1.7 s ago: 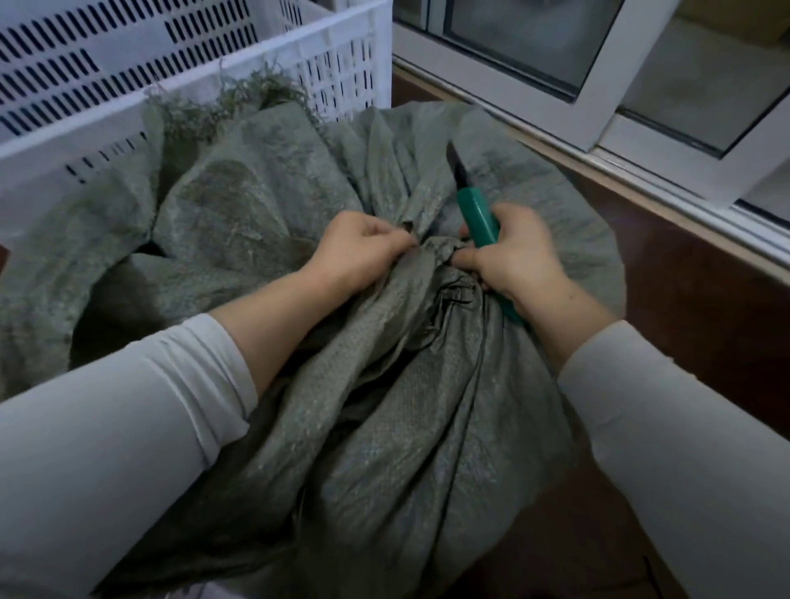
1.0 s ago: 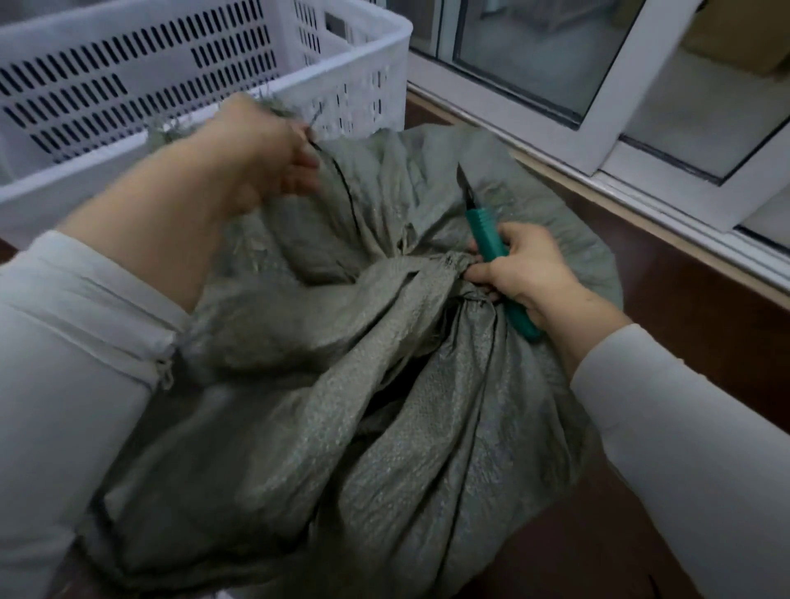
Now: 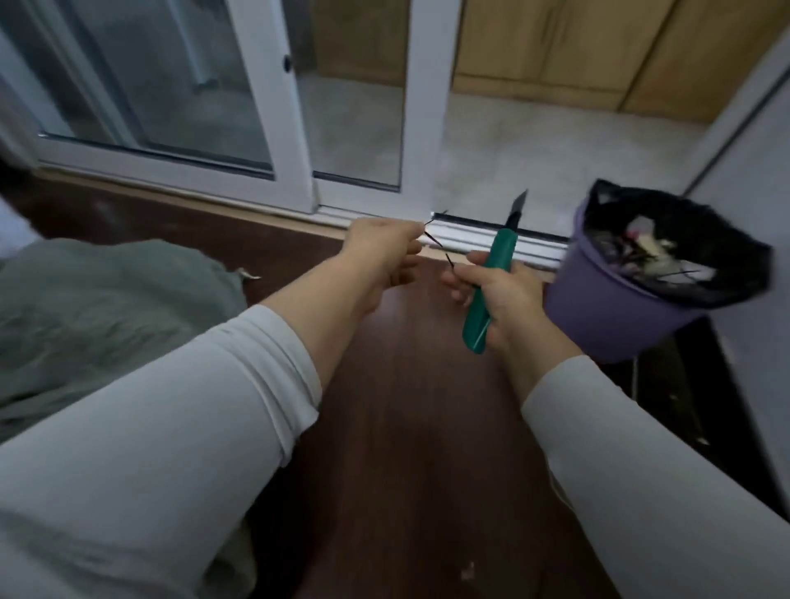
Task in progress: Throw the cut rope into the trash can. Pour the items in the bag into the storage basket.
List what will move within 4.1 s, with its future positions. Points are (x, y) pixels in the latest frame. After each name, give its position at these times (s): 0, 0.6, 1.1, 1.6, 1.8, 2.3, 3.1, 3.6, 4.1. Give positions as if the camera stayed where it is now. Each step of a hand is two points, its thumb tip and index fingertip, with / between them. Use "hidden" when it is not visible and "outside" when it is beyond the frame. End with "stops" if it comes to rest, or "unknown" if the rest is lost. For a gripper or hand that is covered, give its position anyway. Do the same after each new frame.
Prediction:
green woven sack: (105, 315) (105, 315) (105, 315) (105, 315) (105, 315) (105, 315) outside outside outside
green utility knife: (494, 274) (725, 228) (484, 345) (498, 436) (531, 456) (530, 433) hidden hidden hidden
thin black rope: (438, 243) (642, 237) hidden hidden hidden hidden hidden hidden hidden
left hand: (425, 228)/(424, 235) (631, 209)/(632, 225) (442, 302)/(448, 312) (437, 358)/(446, 368) (461, 362)/(469, 372) (401, 346)/(410, 348) outside outside outside
right hand: (454, 271)/(468, 260) (689, 225)/(689, 229) (483, 323)/(476, 326) (484, 439)/(494, 410) (521, 457)/(531, 444) (433, 389)/(430, 377) (48, 395)/(72, 380) outside outside

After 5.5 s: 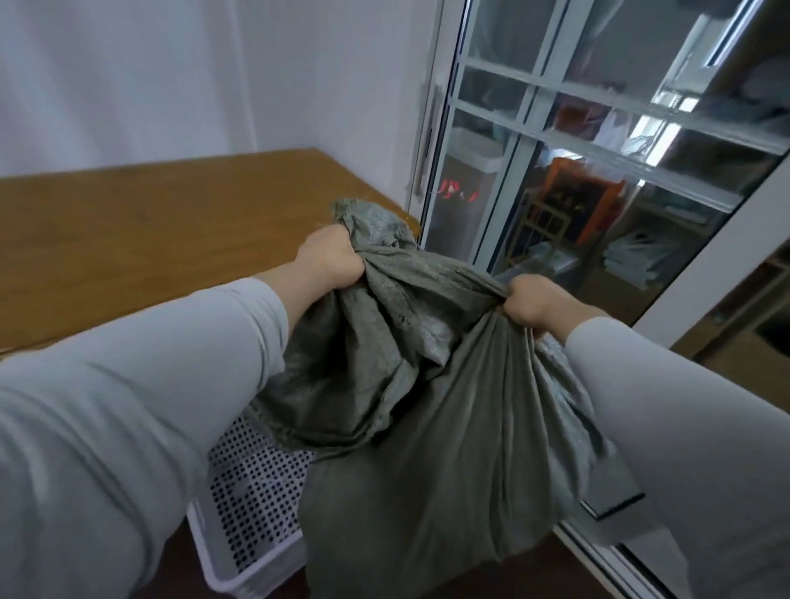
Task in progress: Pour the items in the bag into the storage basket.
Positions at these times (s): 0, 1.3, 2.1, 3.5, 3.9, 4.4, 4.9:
green woven sack: (432, 395) (287, 392) (329, 398) (342, 285) (353, 253) (339, 312) (299, 343)
left hand: (349, 259)/(348, 264) (227, 402)/(224, 326) (278, 358)/(276, 358) (286, 268)/(287, 272) (301, 242)/(303, 246) (294, 363)/(286, 332) (260, 379)/(222, 348)
right hand: (508, 300)/(515, 316) (294, 373)/(294, 366) (383, 418)/(404, 354) (410, 158)/(413, 152) (421, 109)/(426, 100) (381, 222)/(379, 218) (330, 273)/(326, 272)

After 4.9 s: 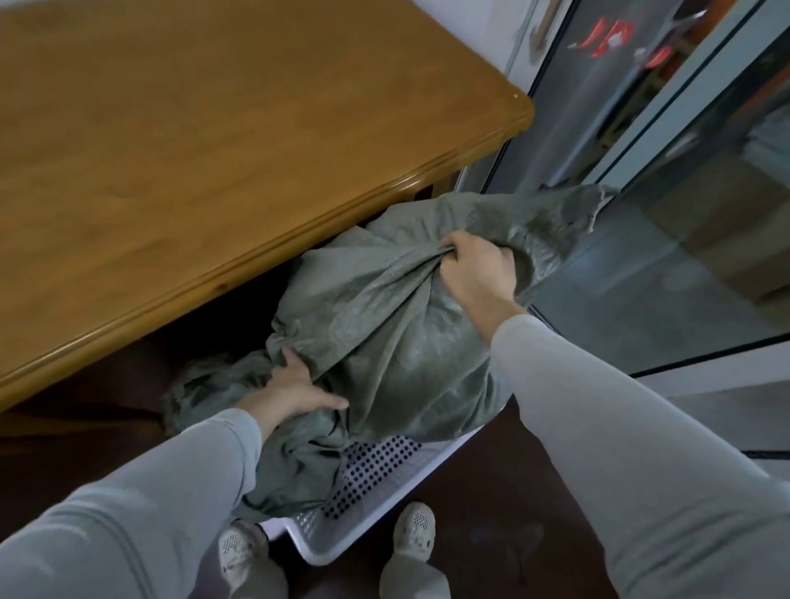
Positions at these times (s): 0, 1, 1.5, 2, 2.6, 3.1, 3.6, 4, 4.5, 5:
green woven sack: (389, 333) (385, 373) (371, 389) (374, 413) (342, 405) (395, 367) (451, 341) (410, 358) (461, 351) (439, 396)
left hand: (350, 404)/(280, 343) (350, 341)/(337, 321) (387, 301)/(316, 215) (378, 265)/(377, 275) (303, 305)/(303, 313) (355, 148)/(370, 173) (384, 122)/(389, 158) (312, 124)/(300, 151) (428, 346)/(391, 301) (440, 330)/(441, 333)
right hand: (456, 249)/(441, 238) (473, 278)/(473, 285) (420, 198)/(413, 208) (412, 248)/(391, 215) (427, 335)/(430, 325) (588, 218)/(571, 203) (654, 173)/(636, 155) (592, 144)/(568, 128) (621, 262)/(630, 261) (480, 358)/(453, 284)

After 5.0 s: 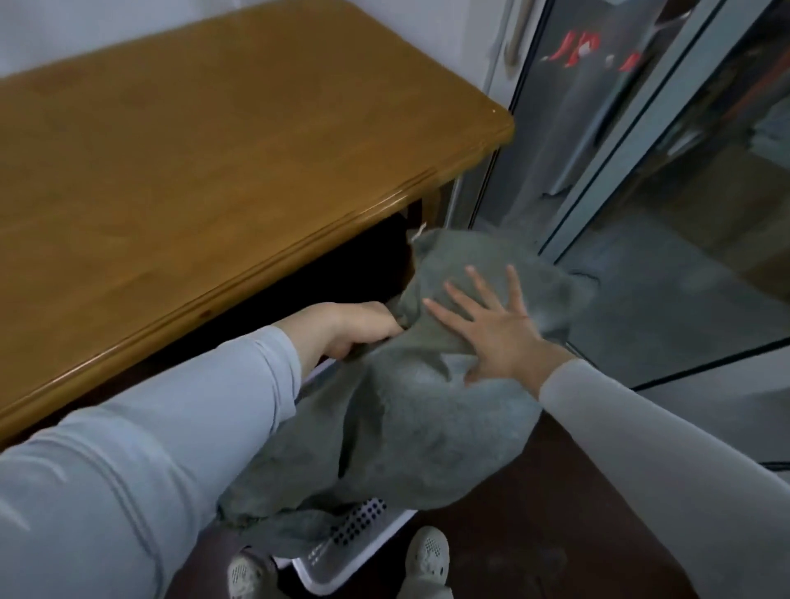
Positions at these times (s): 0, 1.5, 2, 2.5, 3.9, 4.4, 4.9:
green woven sack: (413, 414) (403, 383) (391, 374) (381, 383) (328, 371) (296, 354) (281, 319)
left hand: (412, 346)/(415, 349) (373, 349)/(356, 328) (341, 280)/(325, 279) (319, 312)/(259, 254) (202, 198)/(177, 228) (70, 164)/(60, 202) (34, 160)/(69, 190)
right hand: (460, 373)/(428, 299) (559, 206)/(532, 207) (643, 57)/(594, 73) (501, 163)/(488, 163) (562, 214)/(544, 228) outside outside

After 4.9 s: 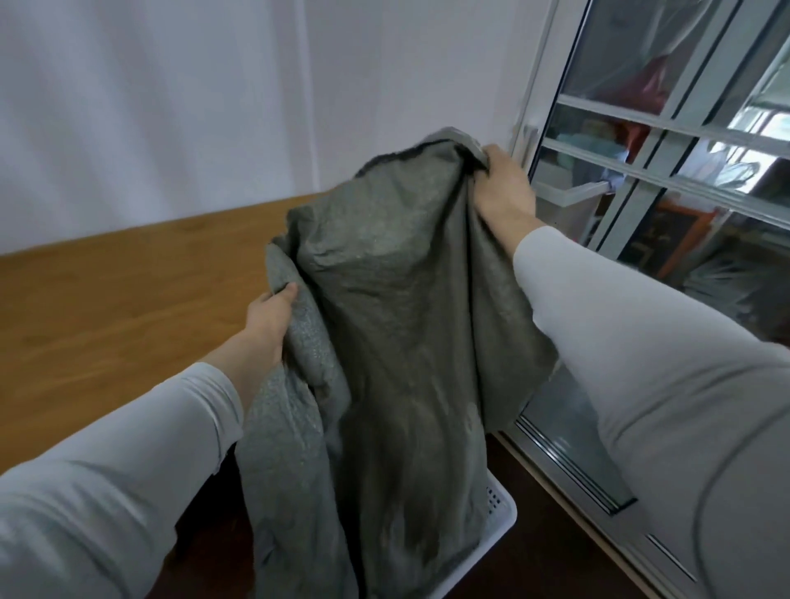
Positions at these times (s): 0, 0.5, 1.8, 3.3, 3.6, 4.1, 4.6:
green woven sack: (389, 358) (445, 387) (463, 472) (429, 515) (435, 512) (422, 536) (416, 525)
left hand: (296, 279)/(284, 292) (446, 312)/(436, 313) (428, 441)/(424, 438) (384, 526)/(381, 526) (393, 464)/(382, 447) (385, 528)/(387, 508) (362, 499)/(357, 504)
right hand: (488, 165)/(479, 156) (485, 202)/(480, 208) (538, 421)/(529, 431) (442, 492)/(436, 492) (452, 486)/(459, 456) (404, 516)/(406, 503) (430, 497)/(431, 476)

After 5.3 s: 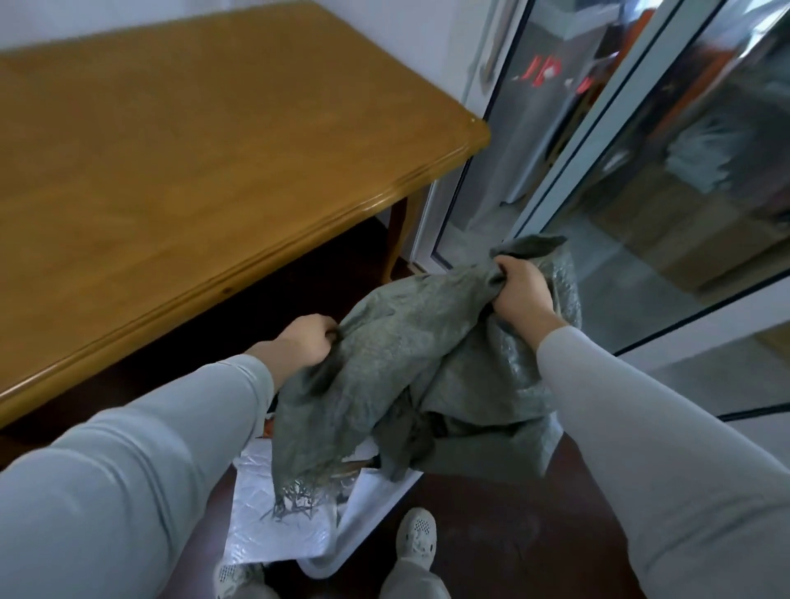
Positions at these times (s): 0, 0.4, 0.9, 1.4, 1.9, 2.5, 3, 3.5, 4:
green woven sack: (426, 371) (427, 349) (451, 334) (412, 341) (361, 371) (388, 285) (320, 243) (289, 278) (371, 178)
left hand: (334, 331)/(343, 336) (325, 286)/(333, 287) (316, 241)/(318, 248) (411, 224)/(371, 162) (326, 247)/(344, 239) (419, 192)/(338, 102) (305, 33)/outside (124, 18)/(97, 7) outside
right hand: (493, 283)/(482, 280) (529, 235)/(519, 238) (581, 178)/(563, 180) (445, 182)/(431, 162) (498, 239)/(496, 295) (482, 63)/(486, 25) (414, 214)/(484, 114) (570, 47)/(556, 37) outside

